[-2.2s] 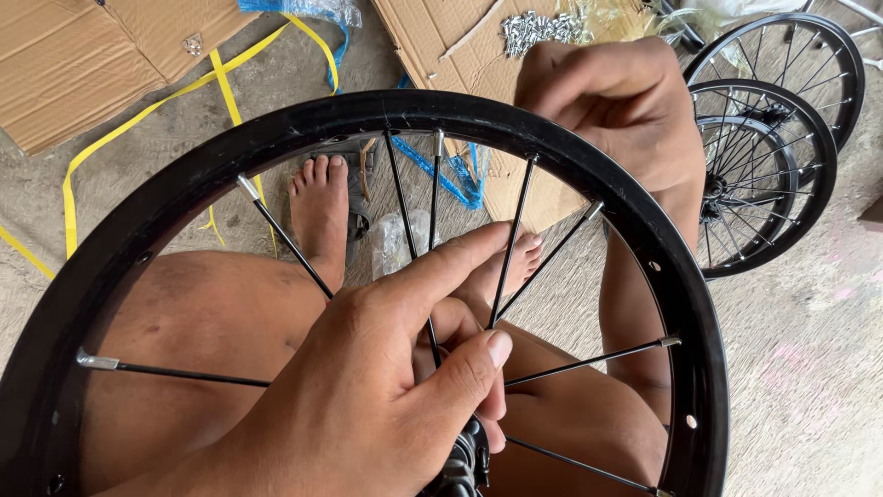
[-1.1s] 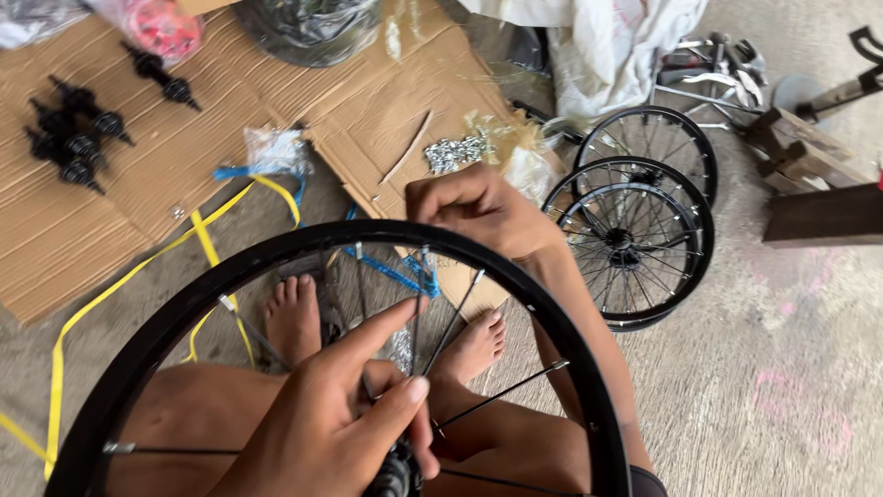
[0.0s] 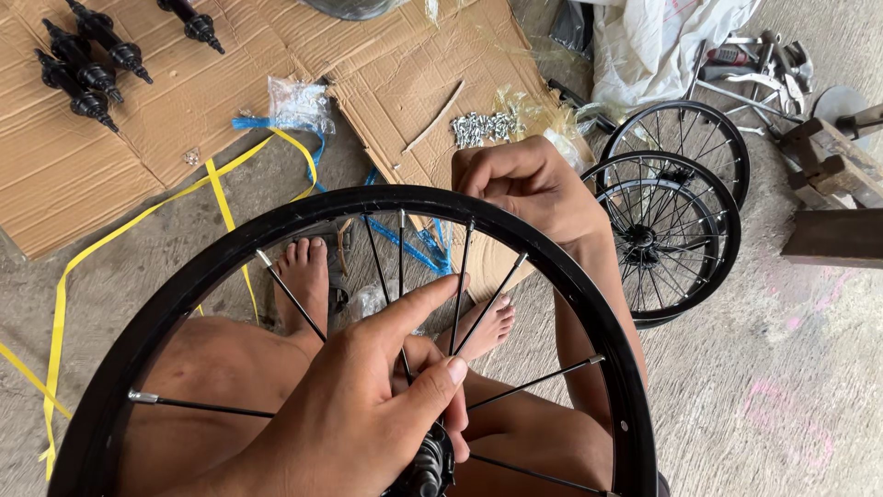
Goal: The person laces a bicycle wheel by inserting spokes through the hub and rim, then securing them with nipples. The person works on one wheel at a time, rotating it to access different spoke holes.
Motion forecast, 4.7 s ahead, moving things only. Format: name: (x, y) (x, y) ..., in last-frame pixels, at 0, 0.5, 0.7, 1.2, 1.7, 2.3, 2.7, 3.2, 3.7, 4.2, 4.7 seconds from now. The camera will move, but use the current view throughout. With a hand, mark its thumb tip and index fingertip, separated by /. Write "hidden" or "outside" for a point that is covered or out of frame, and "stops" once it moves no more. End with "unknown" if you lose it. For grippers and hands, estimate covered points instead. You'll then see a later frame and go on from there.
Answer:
black spoked bicycle wheel: (386, 421) (390, 423) (393, 424) (333, 392) (287, 372) (353, 360) (359, 381) (368, 383) (387, 384) (383, 395) (379, 396)
silver spoke nipple: (470, 225) (480, 237) (485, 240) (395, 261) (318, 257) (407, 191) (408, 207) (411, 213) hidden hidden hidden
left hand: (464, 374)/(465, 289) (464, 381)/(479, 290) (463, 392)/(477, 303) (363, 418)/(360, 338) (312, 402)/(311, 339) (368, 315)/(378, 286) (383, 315)/(392, 315) (400, 316)/(406, 333) (414, 304)/(421, 317) (416, 314)/(423, 322) (413, 315)/(423, 324)
right hand: (477, 216)/(469, 214) (493, 225)/(480, 222) (498, 227)/(483, 226) (469, 127)/(463, 119) (473, 139)/(478, 124) (467, 133)/(469, 144) (476, 147)/(473, 152) (472, 143)/(468, 139) (331, 183)/(319, 180) (330, 195)/(320, 195) (318, 199)/(312, 203)

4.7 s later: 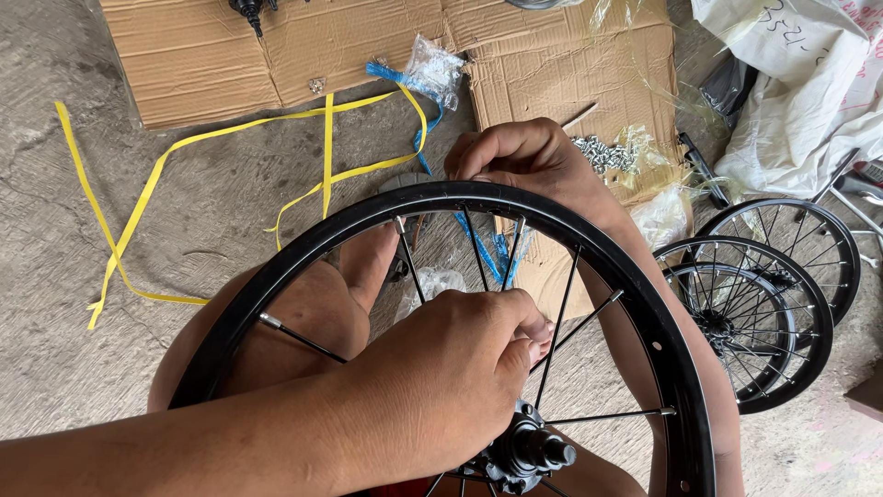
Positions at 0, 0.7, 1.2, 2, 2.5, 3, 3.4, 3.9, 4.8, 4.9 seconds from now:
right hand: (473, 187)/(464, 188) (481, 181)/(464, 184) (493, 190)/(474, 186) (571, 225)/(552, 216) (490, 175)/(486, 170) (498, 184)/(492, 175) (485, 178)/(486, 176) (478, 186)/(482, 186) (489, 189)/(483, 194) (488, 188)/(483, 193)

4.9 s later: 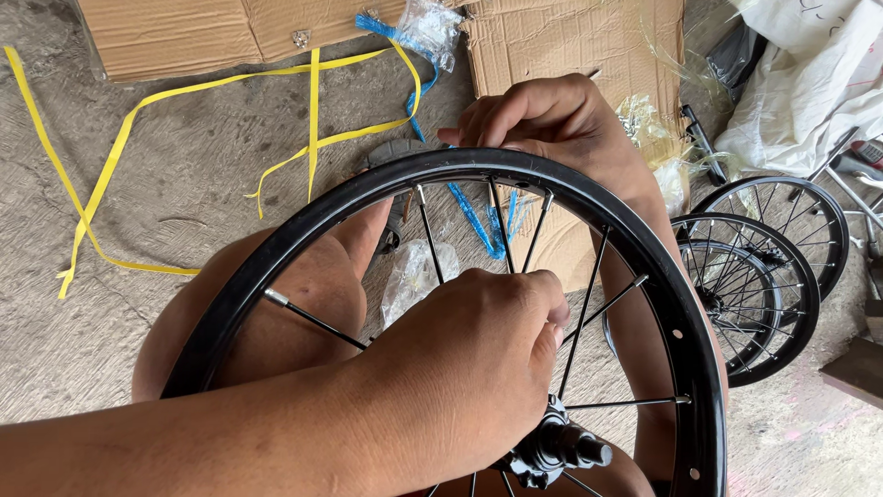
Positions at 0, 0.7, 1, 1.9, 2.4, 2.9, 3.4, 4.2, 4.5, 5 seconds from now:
black spoked bicycle wheel: (480, 393) (481, 395) (482, 394) (482, 398) (479, 399) (480, 398) (519, 448) outside stops
silver spoke nipple: hidden hidden hidden hidden hidden hidden (669, 182) (681, 295) (676, 312) (668, 340)
left hand: (554, 333)/(545, 336) (558, 331)/(552, 324) (557, 333)/(551, 326) (560, 335)/(553, 332) (561, 339)/(551, 332) (564, 341)/(554, 339) (593, 464)/(587, 434) outside outside outside
right hand: (499, 155)/(492, 161) (490, 156)/(489, 161) (487, 153)/(486, 169) (505, 151)/(498, 180) (510, 171)/(507, 181) (552, 175)/(544, 178) (669, 183)/(654, 174) (697, 293)/(719, 297) (697, 309)/(713, 303) (708, 317)/(720, 309)

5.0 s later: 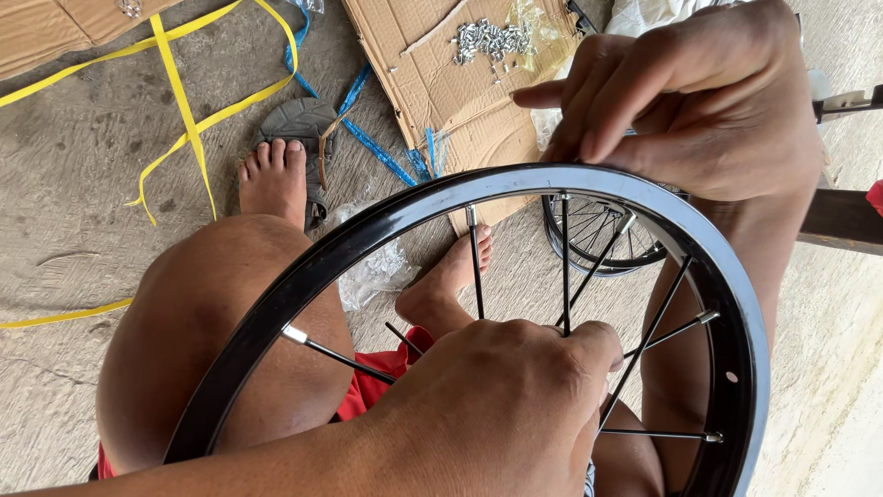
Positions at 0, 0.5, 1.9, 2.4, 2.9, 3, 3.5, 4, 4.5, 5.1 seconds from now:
black spoked bicycle wheel: (499, 407) (519, 399) (526, 420) (528, 420) (530, 420) (529, 421) (523, 419) (526, 421) (516, 422) (529, 424)
silver spoke nipple: (564, 196) (554, 203) hidden hidden hidden hidden hidden hidden hidden (532, 205)
left hand: (583, 420)/(567, 389) (603, 395)/(590, 291) (505, 207)/(498, 202) (489, 209)/(496, 207) (521, 175)/(517, 176) (494, 178)/(487, 183) (514, 186)/(500, 200) (479, 200)/(486, 179) (484, 216)/(496, 205) (547, 215)/(574, 134)
right hand: (592, 161)/(601, 151) (583, 170)/(588, 167) (540, 175)/(544, 150) (544, 176)/(550, 157) (546, 188)/(554, 164) (551, 188)/(556, 164) (543, 184)/(552, 162) (543, 185)/(553, 158) (540, 171)/(549, 161) (558, 171)/(546, 156)

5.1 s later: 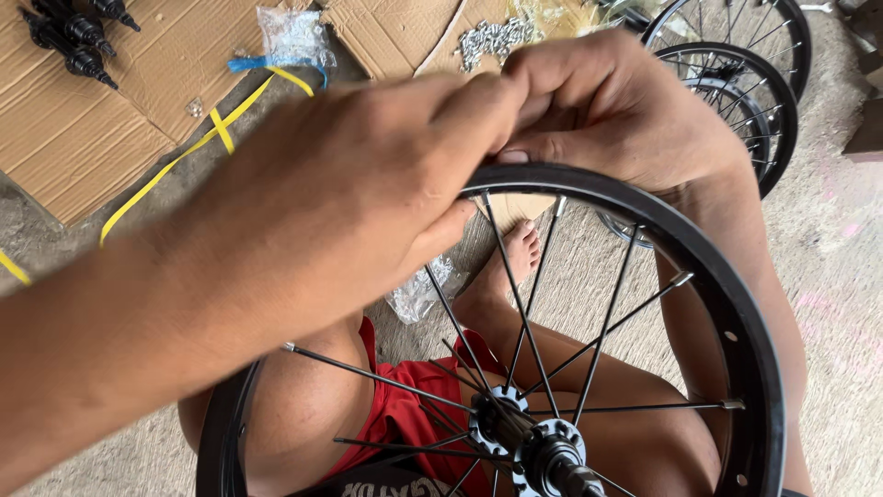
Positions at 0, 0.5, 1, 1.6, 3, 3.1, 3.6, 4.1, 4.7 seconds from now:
black spoked bicycle wheel: (513, 407) (533, 429) (491, 450) outside (519, 485) (518, 483) (518, 489) (526, 487) (530, 487)
silver spoke nipple: (486, 199) (493, 208) (462, 273) hidden hidden hidden hidden hidden hidden
left hand: (491, 206)/(488, 127) (473, 214)/(462, 201) (423, 301)/(430, 304) (388, 325)/(448, 295) (400, 362)/(399, 330) (411, 356)/(391, 336) (393, 354)/(377, 355) (395, 351)/(382, 343) (386, 356)/(378, 340)
right hand: (512, 160)/(500, 148) (566, 176)/(526, 149) (580, 325)/(610, 252) (491, 434)/(494, 386) (488, 426)/(506, 398) (489, 430)/(501, 398) (482, 419)/(492, 379) (485, 411)/(508, 381) (490, 430)/(502, 394)

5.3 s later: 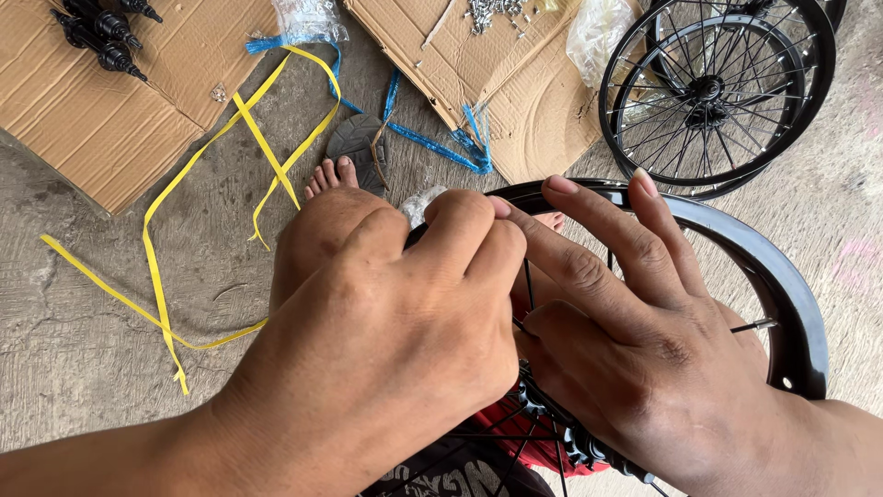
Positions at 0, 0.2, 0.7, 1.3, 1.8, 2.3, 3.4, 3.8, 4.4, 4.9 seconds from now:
left hand: (406, 299)/(414, 269) (444, 270)/(455, 222) (414, 284)/(414, 252) (456, 279)/(440, 259) (431, 296)/(428, 263) (386, 287)/(384, 268) (459, 270)/(458, 240) (435, 293)/(436, 260) (453, 265)/(446, 248) (439, 266)/(432, 250)
right hand: (527, 360)/(525, 310) (530, 360)/(528, 306) (515, 346)/(542, 315) (522, 352)/(543, 318) (526, 358)/(539, 321) (518, 348)/(531, 308) (527, 357)/(541, 309) (521, 349)/(527, 291) stops

